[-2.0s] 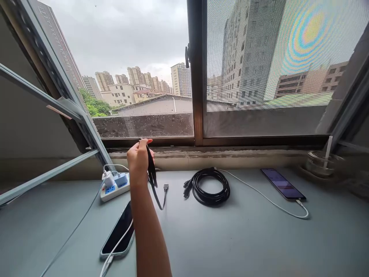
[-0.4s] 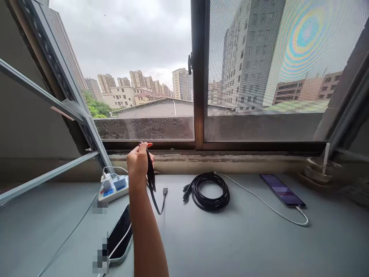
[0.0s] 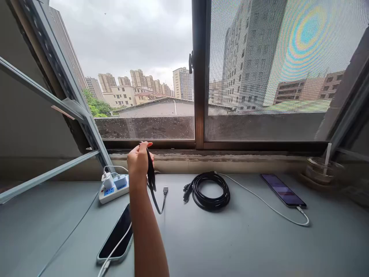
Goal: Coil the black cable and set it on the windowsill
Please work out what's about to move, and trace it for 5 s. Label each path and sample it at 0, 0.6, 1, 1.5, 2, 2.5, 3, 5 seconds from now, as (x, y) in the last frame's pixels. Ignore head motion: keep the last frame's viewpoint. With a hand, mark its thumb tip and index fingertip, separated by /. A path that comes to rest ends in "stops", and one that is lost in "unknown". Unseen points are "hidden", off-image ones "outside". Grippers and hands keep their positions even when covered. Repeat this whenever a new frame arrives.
black cable: (152, 176) (163, 165) (173, 168) (198, 175) (177, 169) (215, 186) (231, 176) (240, 161)
left hand: (150, 143)/(154, 144) (167, 137)/(166, 130) (177, 133)/(179, 123) (201, 134)/(193, 124) (190, 128)/(165, 122) (202, 139)/(217, 160) (214, 156)/(223, 164) (192, 142)/(190, 125)

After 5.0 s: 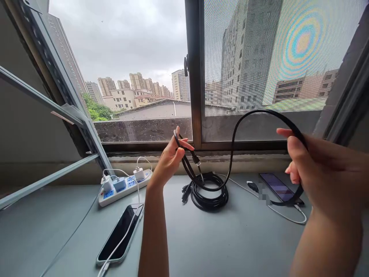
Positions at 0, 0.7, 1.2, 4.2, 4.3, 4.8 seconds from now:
black cable: (232, 162) (229, 160) (223, 160) (233, 168) (225, 170) (211, 177)
left hand: (186, 144)/(185, 127) (162, 138)/(156, 132) (159, 136)/(146, 135) (179, 146)/(172, 164) (185, 143)/(179, 162) (190, 138)/(197, 158)

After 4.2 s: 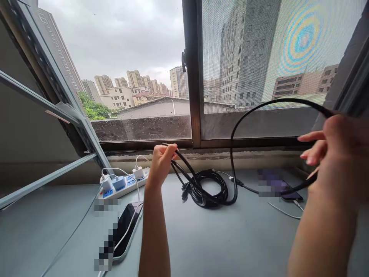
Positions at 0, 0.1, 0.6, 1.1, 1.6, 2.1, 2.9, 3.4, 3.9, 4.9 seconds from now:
black cable: (232, 165) (225, 167) (211, 175) (224, 176) (238, 164) (242, 146) (245, 157) (243, 158) (244, 152) (222, 149)
left hand: (178, 143)/(171, 162) (184, 140)/(177, 160) (189, 136)/(196, 156) (206, 139)/(211, 156) (205, 147)/(196, 132) (216, 142)/(213, 147) (217, 145)/(213, 162) unknown
right hand: (329, 121)/(321, 130) (288, 122)/(282, 119) (211, 174)/(211, 138) (230, 154)/(227, 135) (243, 139)/(250, 123) (268, 131)/(281, 117) (266, 138)/(275, 114) (255, 152)/(259, 143) (263, 151)/(277, 137) (240, 133)/(236, 125)

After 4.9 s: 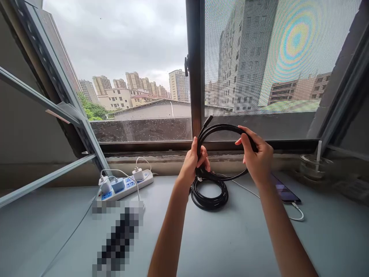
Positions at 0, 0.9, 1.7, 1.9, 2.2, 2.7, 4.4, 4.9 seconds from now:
black cable: (225, 151) (222, 160) (225, 160) (224, 161) (222, 163) (217, 168) (208, 192) (208, 189)
left hand: (197, 136)/(205, 156) (200, 136)/(200, 133) (209, 139)/(213, 143) (213, 141)/(214, 149) (209, 140)/(215, 152) (209, 145)/(204, 146) unknown
right hand: (243, 136)/(239, 127) (232, 139)/(226, 134) (237, 138)/(230, 135) (236, 139)/(228, 136) (231, 141)/(225, 137) (222, 154)/(219, 143) (218, 180)/(219, 177) (219, 175)/(222, 176)

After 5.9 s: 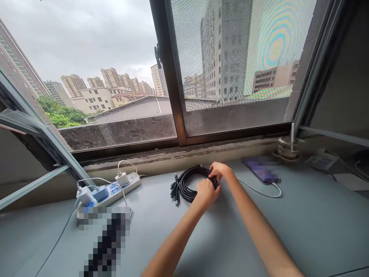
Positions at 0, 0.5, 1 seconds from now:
left hand: (220, 186)/(211, 184) (213, 177)/(211, 183) (213, 180)/(208, 182)

